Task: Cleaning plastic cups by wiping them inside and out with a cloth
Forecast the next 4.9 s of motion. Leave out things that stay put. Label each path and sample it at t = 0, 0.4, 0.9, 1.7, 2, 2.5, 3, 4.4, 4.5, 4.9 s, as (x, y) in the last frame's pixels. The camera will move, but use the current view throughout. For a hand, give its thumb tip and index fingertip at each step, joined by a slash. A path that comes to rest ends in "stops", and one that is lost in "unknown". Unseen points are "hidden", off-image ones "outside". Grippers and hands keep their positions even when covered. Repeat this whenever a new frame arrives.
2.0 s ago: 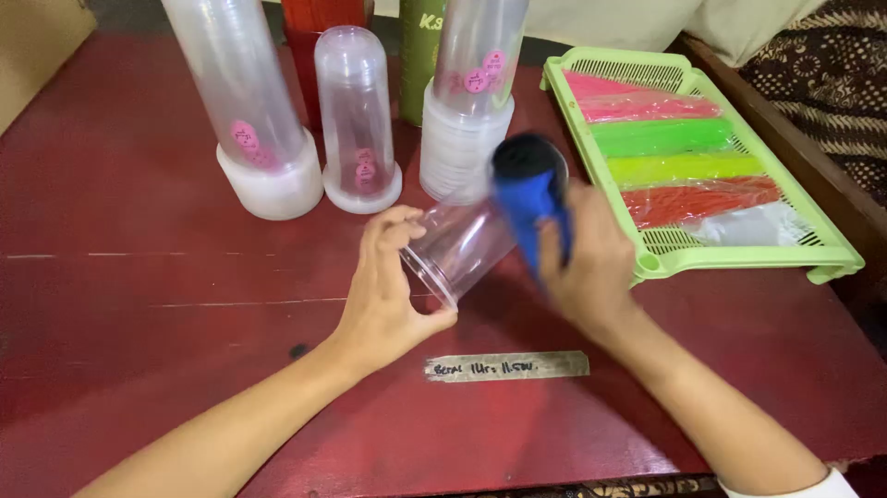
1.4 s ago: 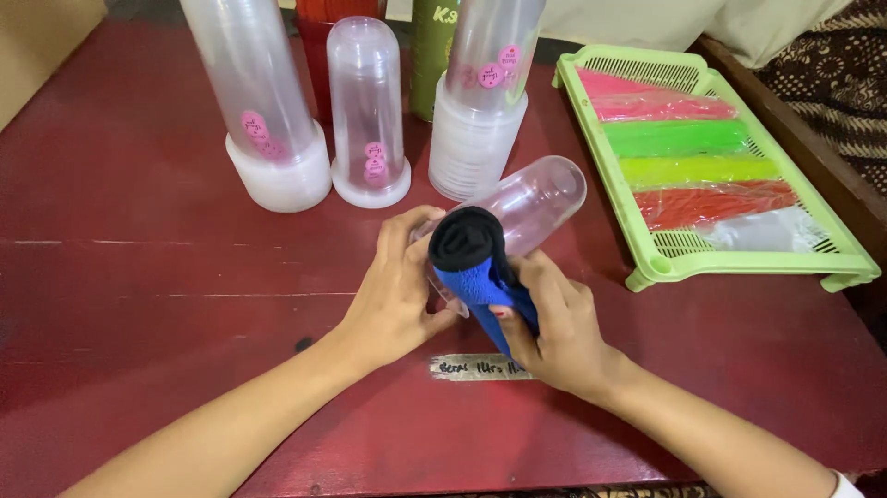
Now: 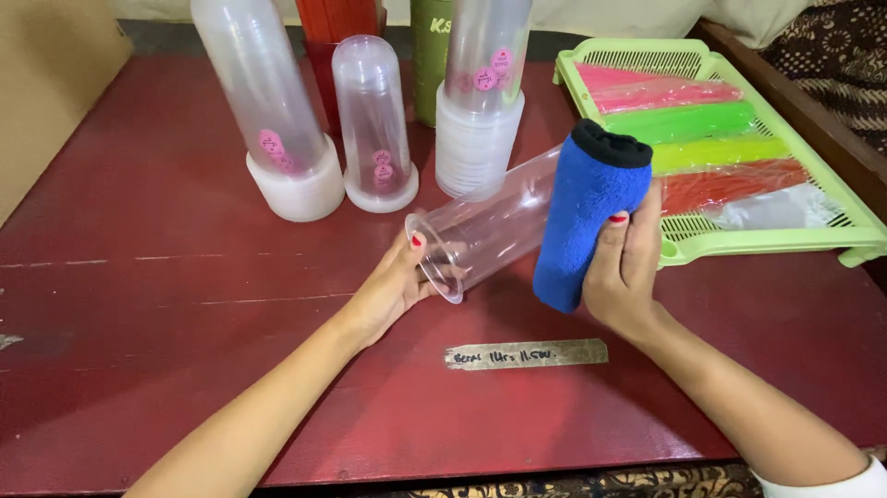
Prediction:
clear plastic cup: (502, 217) (489, 201) (474, 193) (473, 197) (476, 199) (475, 200) (491, 212) (518, 224) (512, 224) (501, 231)
rolled blue and black cloth: (590, 212) (549, 211) (517, 230) (507, 229) (504, 231) (502, 232) (576, 172) (463, 280) (472, 265) (548, 195)
left hand: (416, 233)/(436, 213) (428, 241)/(424, 200) (462, 275)/(421, 220) (456, 259)/(417, 213) (452, 256)/(418, 211) (455, 258)/(420, 211) (482, 295)/(425, 226) (477, 306)/(451, 241) (476, 303)/(450, 227) (468, 303)/(449, 228)
right hand: (633, 212)/(624, 167) (569, 230)/(587, 209) (540, 234)/(536, 210) (520, 236)/(520, 212) (519, 240)/(518, 213) (520, 241)/(518, 214) (593, 178)/(598, 155) (494, 304)/(494, 287) (502, 290)/(505, 267) (555, 202)/(567, 173)

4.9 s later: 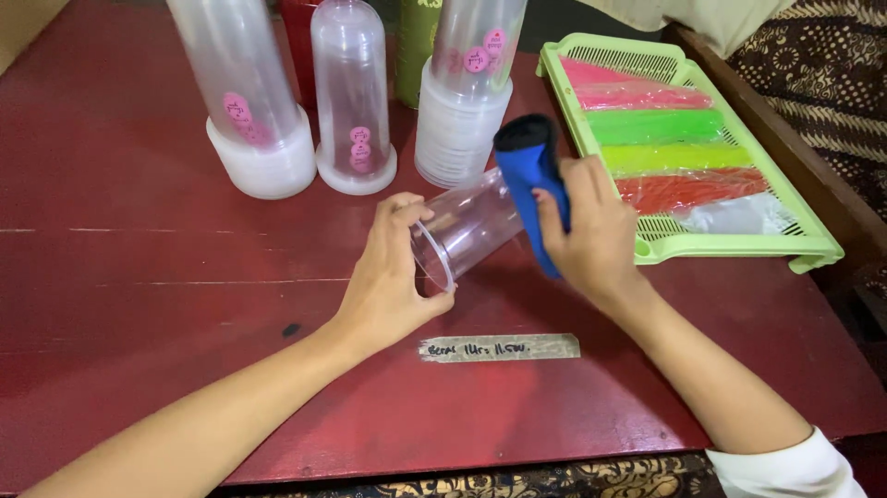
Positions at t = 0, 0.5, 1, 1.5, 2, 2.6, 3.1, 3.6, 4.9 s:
clear plastic cup: (485, 221) (475, 194) (498, 216) (464, 239) (442, 150) (505, 194) (445, 223) (449, 239) (463, 282)
rolled blue and black cloth: (534, 187) (478, 258) (595, 162) (507, 250) (487, 231) (581, 187) (602, 189) (588, 268) (415, 258)
left hand: (447, 293)/(432, 214) (448, 280)/(416, 205) (447, 278)/(452, 224) (452, 296)/(439, 184) (307, 198)/(408, 208) (457, 280)/(388, 152) (476, 271)/(416, 194) (460, 307)/(444, 176) (388, 184)/(423, 204)
right hand: (540, 194)/(553, 166) (486, 285)/(503, 262) (606, 154)/(622, 138) (520, 251)/(522, 231) (494, 238)/(502, 210) (598, 152)/(585, 158) (630, 164)/(568, 177) (606, 277)/(572, 232) (470, 312)/(441, 295)

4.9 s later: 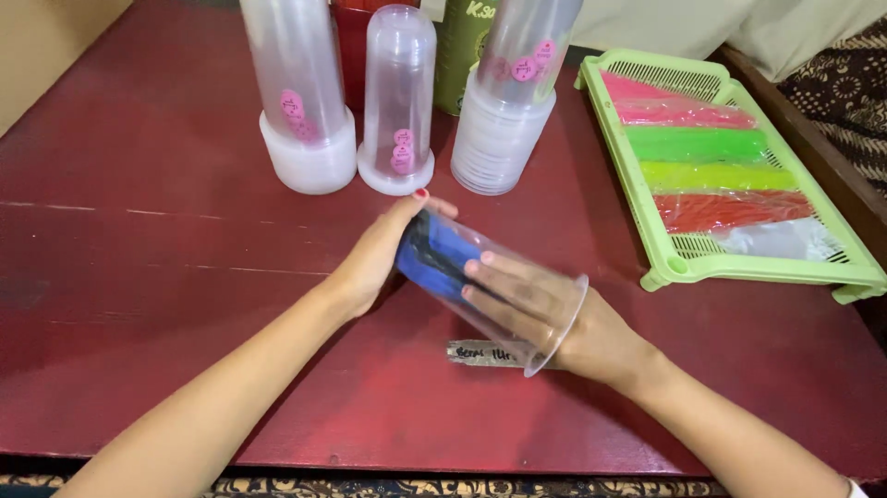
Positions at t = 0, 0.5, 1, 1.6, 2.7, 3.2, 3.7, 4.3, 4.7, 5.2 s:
clear plastic cup: (488, 288) (518, 309) (518, 333) (531, 299) (548, 273) (491, 278) (519, 268) (489, 278) (500, 317) (509, 286)
rolled blue and black cloth: (443, 260) (461, 286) (480, 333) (490, 289) (504, 255) (475, 273) (507, 277) (460, 267) (487, 317) (462, 261)
left hand: (422, 187)/(453, 208) (444, 228)/(473, 240) (428, 330)/(470, 273) (433, 243)/(463, 215) (442, 234)/(468, 175) (410, 218)/(433, 201) (435, 237)/(445, 161) (404, 211)/(425, 220) (410, 314)/(433, 231) (432, 216)/(468, 198)
right hand: (495, 317)/(467, 298) (492, 331)/(458, 293) (533, 320)/(447, 291) (537, 306)/(497, 242) (565, 299)/(530, 221) (526, 293)/(486, 233) (540, 377)/(523, 229) (494, 364)/(483, 250) (649, 368)/(488, 272) (528, 341)/(465, 293)

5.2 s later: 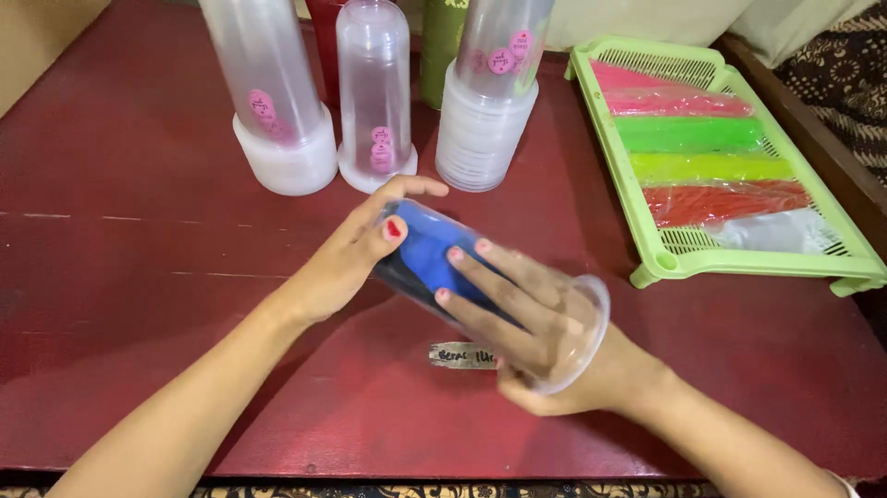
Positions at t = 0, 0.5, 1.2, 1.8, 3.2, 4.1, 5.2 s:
clear plastic cup: (488, 290) (486, 315) (473, 278) (474, 262) (353, 115) (481, 58) (392, 121)
rolled blue and black cloth: (441, 266) (462, 317) (445, 274) (508, 266) (559, 197) stops
short stack of clear cups: (376, 95) (376, 95) (376, 95) (376, 95) (376, 95) (376, 95) (390, 136)
left hand: (402, 222)/(446, 199) (406, 327)/(427, 240) (392, 218)/(409, 222) (418, 309)/(400, 196) (343, 166)/(235, 46) (423, 221)/(401, 151) (340, 197)/(335, 170)
right hand: (511, 346)/(443, 299) (578, 386)/(439, 261) (481, 370)/(459, 253) (579, 303)/(539, 236) (557, 207)/(570, 151) (437, 147)/(548, 16) (367, 193)/(425, 89)

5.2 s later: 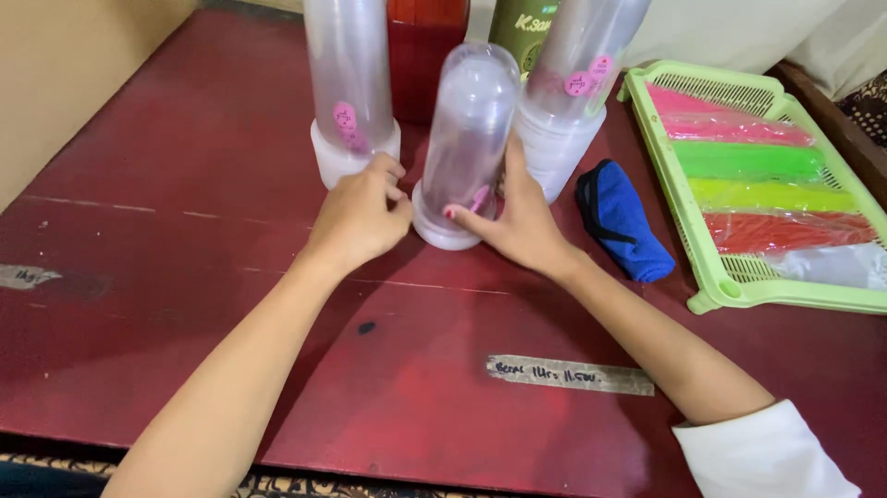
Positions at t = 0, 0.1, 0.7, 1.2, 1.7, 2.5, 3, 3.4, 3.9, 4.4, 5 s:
clear plastic cup: (468, 138) (468, 152) (466, 155) (467, 150) (484, 145) (442, 99) stops
short stack of clear cups: (464, 152) (464, 163) (465, 163) (465, 157) (482, 152) (442, 104) stops
tall stack of clear cups: (568, 90) (568, 90) (568, 90) (568, 90) (568, 90) (568, 90) (568, 90) (568, 90) (583, 86) (602, 83) (612, 97)
clear plastic cup: hidden hidden hidden hidden hidden hidden hidden hidden (602, 33) (615, 50) (629, 56)
left hand: (408, 207)/(403, 180) (425, 248)/(421, 192) (439, 250)/(424, 189) (442, 250)/(423, 190) (411, 213)/(403, 212) (442, 246)/(453, 225) (377, 152)/(389, 150) (453, 207)/(458, 216) (546, 230)/(502, 124) (603, 194)/(545, 111) (595, 199)/(564, 109)
right hand: (439, 205)/(501, 109) (443, 224)/(496, 129) (450, 242)/(482, 151) (455, 240)/(479, 170) (496, 197)/(517, 159) (465, 240)/(446, 210) (468, 225)/(459, 201) (576, 105)/(699, 27) (559, 142)/(602, 107) (558, 112)/(621, 59) (572, 124)/(625, 86)

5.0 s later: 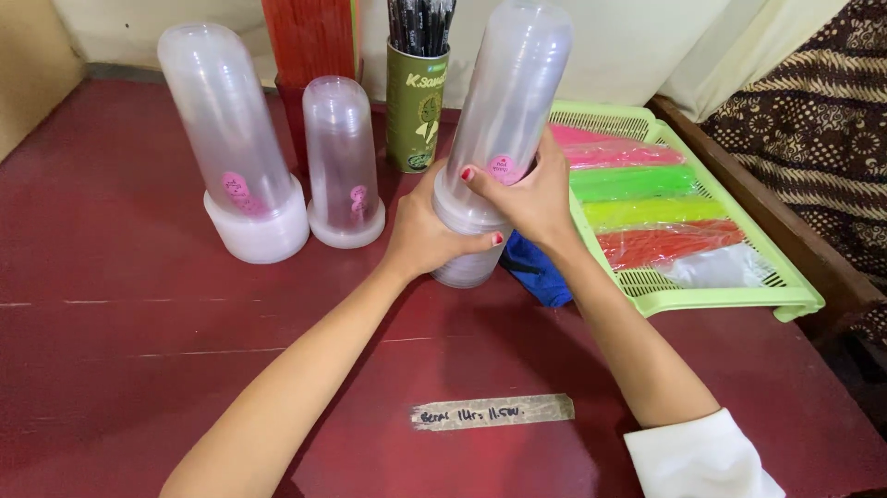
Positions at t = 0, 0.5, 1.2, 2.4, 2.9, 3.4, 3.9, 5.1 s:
tall stack of clear cups: (496, 145) (497, 145) (501, 150) (518, 158) (511, 149) (545, 171) (478, 144) (474, 147)
clear plastic cup: (506, 108) (506, 105) (512, 110) (530, 120) (526, 108) (714, 67) (730, 78) (502, 256)
left hand: (499, 237)/(461, 157) (501, 236)/(463, 162) (504, 241)/(470, 160) (511, 254)/(494, 167) (514, 242)/(478, 161) (528, 264)/(492, 176) (499, 220)/(422, 155) (407, 239)/(452, 244)
right hand: (466, 171)/(509, 133) (468, 169)/(502, 130) (472, 186)/(493, 142) (501, 187)/(517, 127) (477, 156)/(540, 103) (665, 58)/outside (714, 54)/(728, 7) (492, 311)/(505, 226)

